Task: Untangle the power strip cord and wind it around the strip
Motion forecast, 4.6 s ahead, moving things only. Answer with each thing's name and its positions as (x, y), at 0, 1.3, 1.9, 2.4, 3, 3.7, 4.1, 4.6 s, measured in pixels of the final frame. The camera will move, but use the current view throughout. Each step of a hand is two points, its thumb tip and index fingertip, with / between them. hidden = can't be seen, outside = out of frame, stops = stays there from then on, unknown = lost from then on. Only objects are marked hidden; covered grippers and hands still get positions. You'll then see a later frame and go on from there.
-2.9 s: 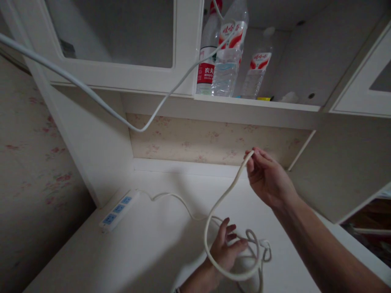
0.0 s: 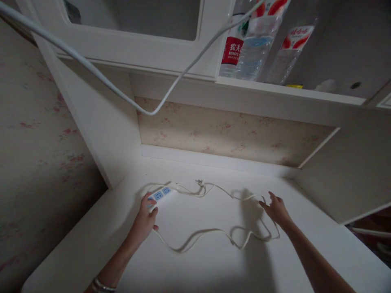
white power strip with cord: (159, 195) (142, 191) (136, 190) (136, 193) (134, 196) (135, 194) (136, 193) (138, 194)
left hand: (157, 206)/(150, 193) (175, 186)/(173, 182) (169, 187)/(168, 184) (173, 189)/(170, 189) (171, 189)/(170, 191) (172, 200)/(172, 200) (173, 200)/(172, 200) (171, 199)/(173, 198)
right hand: (263, 200)/(267, 194) (273, 253)/(278, 262) (290, 243)/(287, 246) (260, 233)/(252, 230) (255, 204)/(253, 204) (216, 187)/(217, 191) (220, 172)/(217, 173) (209, 176)/(212, 175)

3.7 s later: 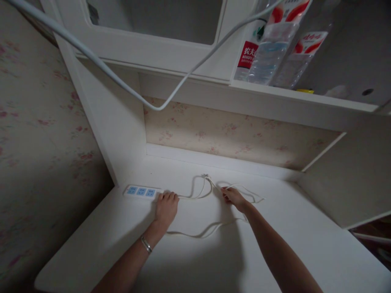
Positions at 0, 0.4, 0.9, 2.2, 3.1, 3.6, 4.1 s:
white power strip with cord: (142, 192) (143, 192) (144, 192) (144, 189) (146, 190) (140, 184) (140, 184)
left hand: (177, 199)/(177, 200) (179, 199)/(177, 199) (176, 198)/(178, 197) (180, 199)/(177, 201) (189, 189)/(194, 203) (171, 185)/(170, 192) (170, 191)/(174, 188)
right hand: (221, 188)/(222, 192) (225, 173)/(222, 174) (213, 176)/(216, 176) (278, 183)/(277, 188) (285, 172)/(279, 173) (356, 202)/(347, 203) (293, 195)/(290, 197)

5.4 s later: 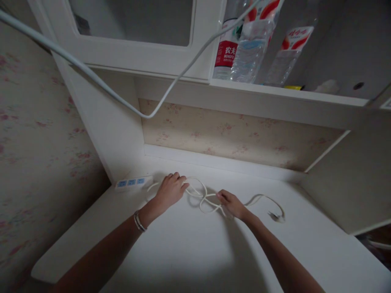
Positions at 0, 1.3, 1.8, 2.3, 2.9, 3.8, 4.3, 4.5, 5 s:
left hand: (187, 184)/(185, 184) (174, 187)/(174, 195) (170, 194)/(173, 192) (169, 196)/(173, 199) (220, 181)/(220, 191) (204, 187)/(209, 190) (192, 185)/(195, 191) (188, 187)/(187, 193) (182, 200)/(185, 191)
right hand: (218, 195)/(219, 201) (255, 207)/(253, 207) unknown

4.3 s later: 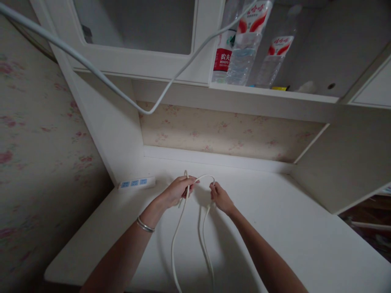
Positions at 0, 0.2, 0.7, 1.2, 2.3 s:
left hand: (197, 179)/(199, 185) (192, 182)/(192, 188) (186, 196)/(188, 187) (184, 198)/(183, 192) (189, 202)/(188, 201)
right hand: (211, 184)/(208, 188) (225, 182)/(223, 177) (265, 178)/(260, 170) (263, 178)/(256, 174) (193, 200)/(187, 203)

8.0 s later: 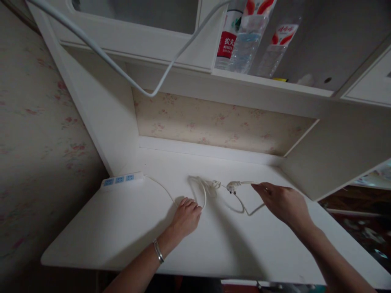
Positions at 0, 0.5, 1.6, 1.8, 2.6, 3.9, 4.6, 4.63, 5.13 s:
white power strip with cord: (121, 180) (121, 179) (122, 179) (125, 180) (146, 193) (143, 195) (143, 192) (143, 192) (141, 188)
left hand: (200, 213)/(201, 214) (199, 216)/(202, 212) (172, 195)/(173, 196) (180, 192)/(180, 193) (176, 192)/(181, 187) (181, 197)/(184, 190) (177, 196)/(182, 191) (177, 196)/(182, 191) (184, 195)/(181, 199)
right hand: (256, 187)/(260, 191) (241, 189)/(249, 203) (239, 212)/(235, 221) (226, 221)/(222, 230) (186, 197)/(186, 207) (207, 196)/(203, 191) (180, 190)/(179, 199) (180, 190)/(179, 200) (200, 182)/(202, 189)

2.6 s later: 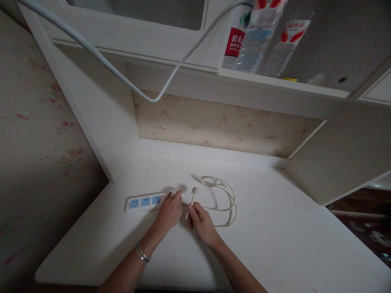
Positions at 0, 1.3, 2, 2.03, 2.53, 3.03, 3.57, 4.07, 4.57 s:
white power strip with cord: (147, 201) (144, 202) (144, 199) (144, 198) (141, 195) (130, 199) (130, 198) (127, 195) (125, 194)
left hand: (179, 199)/(184, 192) (184, 204)/(187, 196) (179, 203)/(185, 197) (179, 203)/(185, 197) (187, 202)/(184, 205) (180, 200)/(184, 198) (211, 207)/(210, 220) (190, 192)/(182, 201) (183, 180)/(177, 190)
right hand: (190, 205)/(189, 216) (211, 203)/(207, 197) (182, 197)/(182, 206) (182, 196)/(182, 207) (204, 188)/(206, 195) (246, 195)/(242, 195) (224, 190)/(220, 194) unknown

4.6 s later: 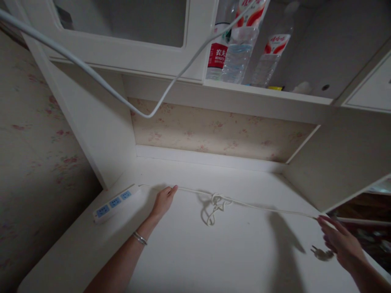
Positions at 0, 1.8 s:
white power strip with cord: (117, 202) (135, 205)
left hand: (177, 187)/(170, 198) (197, 213)/(196, 216)
right hand: (317, 219)/(319, 213) (178, 212)/(179, 217)

